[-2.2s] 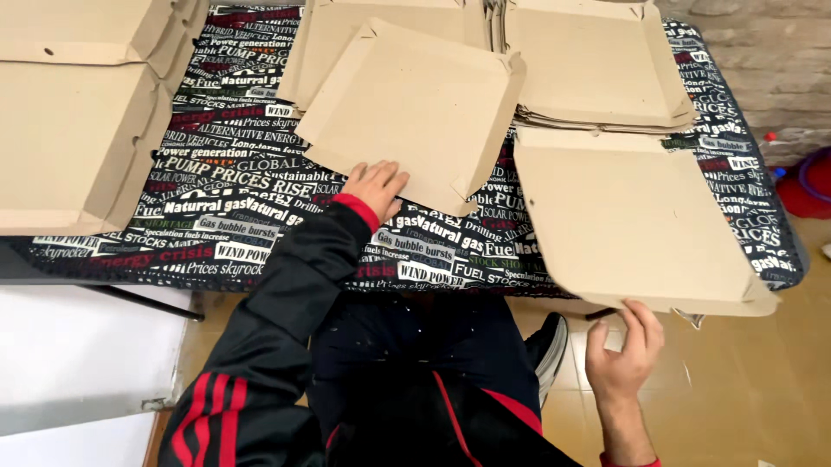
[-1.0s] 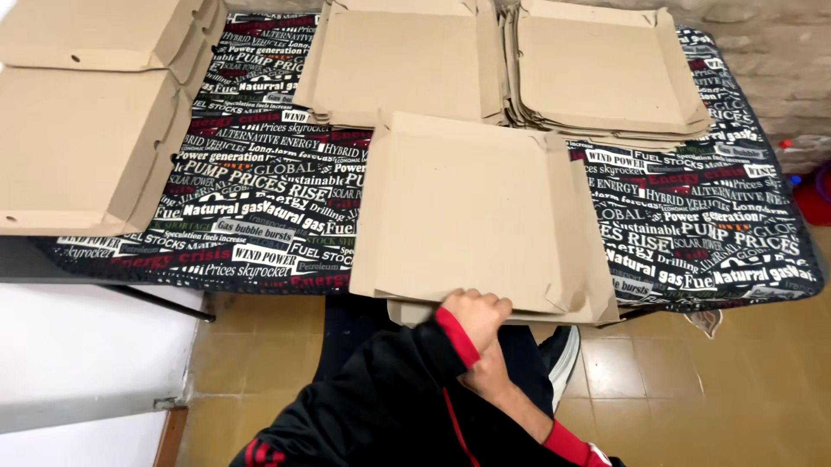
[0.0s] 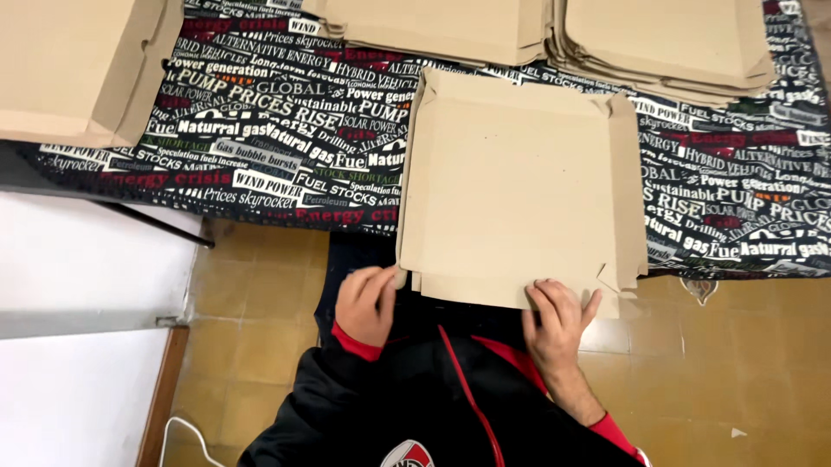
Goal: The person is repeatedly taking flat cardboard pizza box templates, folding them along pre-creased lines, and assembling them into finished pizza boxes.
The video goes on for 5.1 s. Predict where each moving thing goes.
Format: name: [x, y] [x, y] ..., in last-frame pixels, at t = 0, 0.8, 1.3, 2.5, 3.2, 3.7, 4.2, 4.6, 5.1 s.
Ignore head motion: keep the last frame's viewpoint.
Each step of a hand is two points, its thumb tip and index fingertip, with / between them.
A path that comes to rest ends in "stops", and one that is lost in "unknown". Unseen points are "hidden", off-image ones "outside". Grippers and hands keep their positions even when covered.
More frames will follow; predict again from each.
cardboard pizza box lid: [517, 188] [524, 170] [525, 170] [452, 215] [440, 136] [453, 140] [455, 143] [455, 141] [462, 143]
cardboard pizza box base: [523, 188] [526, 177] [527, 178] [452, 220] [441, 142] [456, 144] stops
left hand: [394, 279]/[397, 268] [398, 279]/[412, 262] [423, 261]/[420, 256] [344, 245]/[359, 230] [449, 265]/[452, 250] [411, 270]/[406, 253] [378, 252]/[356, 227] [368, 252]/[346, 226] [391, 252]/[385, 228]
right hand: [526, 299]/[529, 288] [533, 273]/[517, 277] [506, 272]/[513, 271] [445, 336]/[434, 335] [554, 224]/[553, 215] [478, 263]/[486, 237] [475, 256]/[491, 219] stops

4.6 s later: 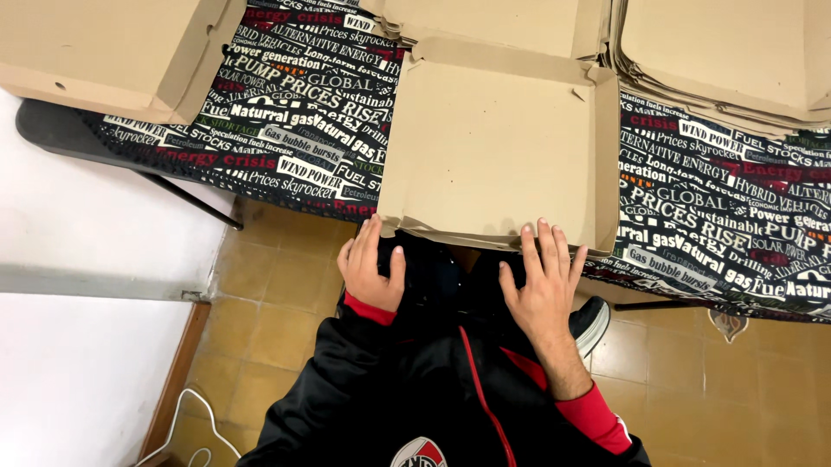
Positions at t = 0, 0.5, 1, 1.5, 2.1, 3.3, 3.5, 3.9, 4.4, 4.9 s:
left hand: [399, 247]/[380, 219] [422, 249]/[419, 225] [387, 228]/[384, 214] [407, 233]/[412, 226] [373, 229]/[375, 209] [392, 238]/[380, 211] [379, 241]/[361, 217] [385, 237]/[381, 218] [379, 235]/[378, 219] [391, 237]/[397, 224]
right hand: [504, 261]/[524, 227] [502, 263]/[525, 228] [513, 256]/[515, 250] [513, 248]/[516, 248] [472, 247]/[474, 244] [494, 253]/[517, 217] [494, 253]/[519, 217] [495, 255]/[519, 219] [496, 259]/[519, 223] [496, 261]/[516, 227]

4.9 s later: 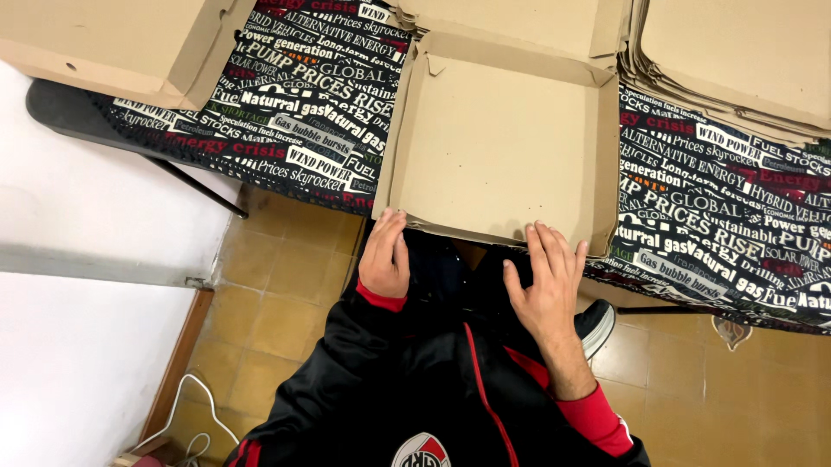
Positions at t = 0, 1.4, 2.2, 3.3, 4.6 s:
cardboard pizza box lid: [504, 145] [458, 175] [497, 137] stops
cardboard pizza box base: [500, 149] [458, 179] [497, 141] [493, 141] [500, 142]
left hand: [400, 233]/[407, 220] [316, 230]/[280, 211] [445, 247]/[442, 223] [375, 219]/[363, 200] [382, 212]/[378, 206]
right hand: [505, 261]/[527, 226] [466, 280]/[458, 277] [507, 249]/[523, 217] [500, 248]/[527, 211] [498, 249]/[527, 213]

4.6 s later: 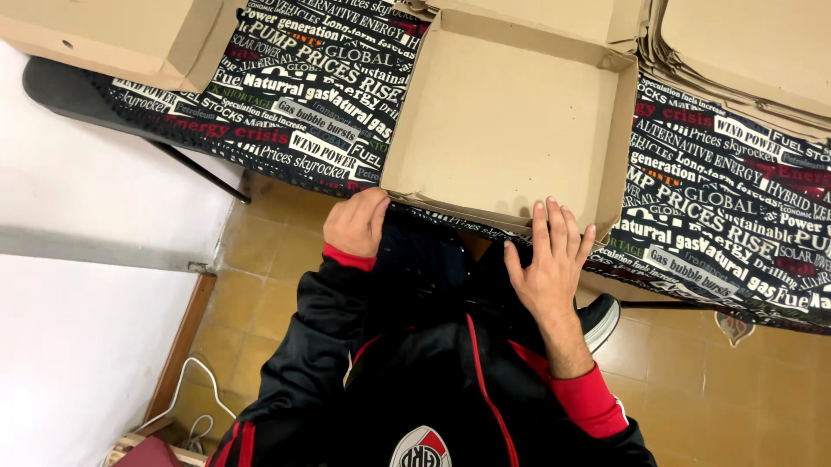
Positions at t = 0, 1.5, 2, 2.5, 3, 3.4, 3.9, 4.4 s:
cardboard pizza box lid: [514, 126] [515, 126] [512, 125] [515, 125] [518, 125] [518, 130] [519, 127] [539, 114]
cardboard pizza box base: [514, 130] [515, 130] [513, 129] [515, 129] [518, 129] [519, 134] [521, 131] [500, 140]
left hand: [390, 200]/[386, 194] [402, 206]/[406, 193] [430, 203]/[389, 181] [406, 199]/[394, 184] [408, 201]/[393, 186] [413, 204]/[397, 189] [422, 203]/[400, 190] [421, 211]/[400, 189]
right hand: [508, 240]/[539, 204] [508, 240]/[537, 205] [508, 242]/[536, 205] [508, 241]/[536, 205] [492, 219]/[498, 202] [427, 201]/[409, 186] [429, 185]/[428, 184] [572, 101]/[575, 105]

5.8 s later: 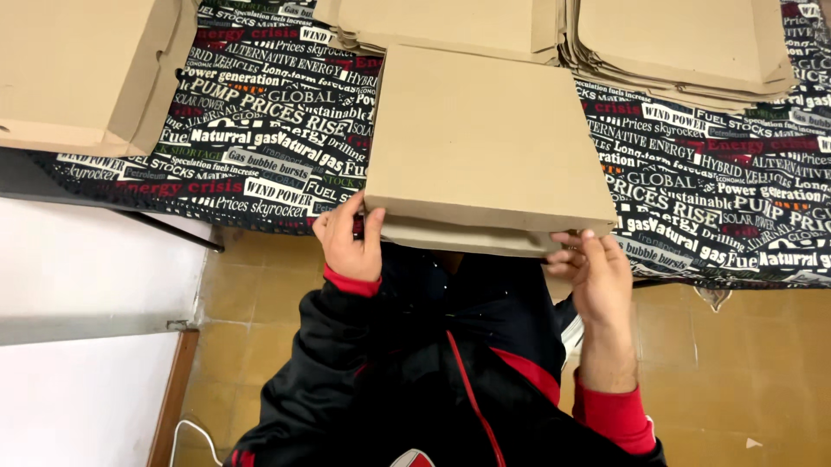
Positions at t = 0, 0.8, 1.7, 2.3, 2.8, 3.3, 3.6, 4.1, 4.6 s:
cardboard pizza box lid: [483, 140] [473, 149] [472, 166] [285, 62] [15, 80] [72, 95] [78, 76] [44, 46] [6, 21]
cardboard pizza box base: [467, 237] [467, 247] [467, 179] [285, 85] [58, 136] [88, 157] [72, 129] [43, 77] [14, 46]
left hand: [381, 210]/[364, 194] [394, 241]/[380, 216] [384, 235]/[379, 214] [213, 187]/[191, 179] outside outside outside [114, 109]/[81, 110] [164, 94]/[119, 79]
right hand: [589, 233]/[580, 233] [576, 262]/[579, 232] [562, 282]/[570, 262] [551, 287]/[552, 264] [463, 318]/[453, 297] [447, 330]/[438, 310] [444, 330]/[435, 311] [456, 325]/[447, 308] [460, 316]/[450, 304]

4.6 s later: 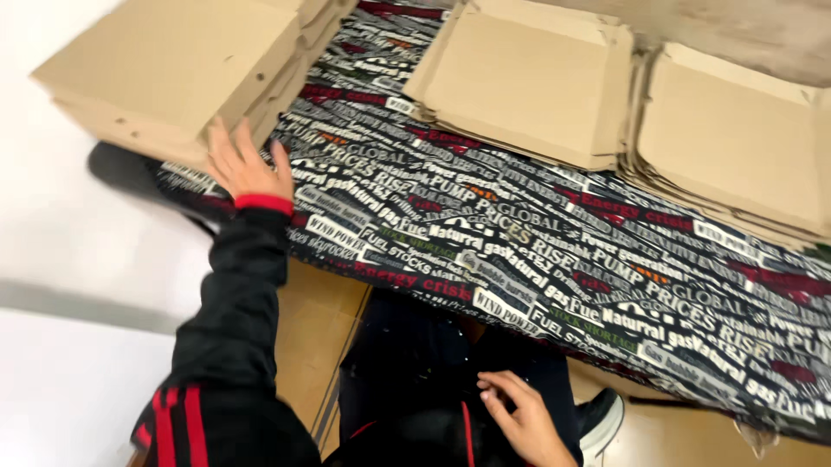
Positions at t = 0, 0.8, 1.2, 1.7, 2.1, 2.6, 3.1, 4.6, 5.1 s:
cardboard pizza box lid: [175, 65] [229, 77] stops
flat cardboard lid template: [526, 80] [526, 80] [526, 74] [522, 73] [523, 73] [525, 74] [525, 76] [584, 217] [618, 258]
flat cardboard base template: [740, 136] [740, 136] [751, 130] [749, 132] [754, 131] [754, 130] [756, 129] [687, 320] [698, 348]
left hand: [275, 140]/[246, 122] [533, 178]/[534, 158] [533, 177]/[535, 156] [520, 161]/[523, 134] [520, 159]/[519, 139] [521, 159]/[519, 139] [521, 159]/[520, 139] [584, 307]/[577, 306] [580, 338]/[574, 345]
right hand: [484, 395]/[477, 379] [637, 196]/[673, 175] [641, 195]/[670, 181] [651, 199]/[682, 184] [648, 200]/[666, 183] [646, 196]/[664, 178] [646, 194]/[662, 178] [483, 357]/[496, 326] [569, 412]/[547, 400]

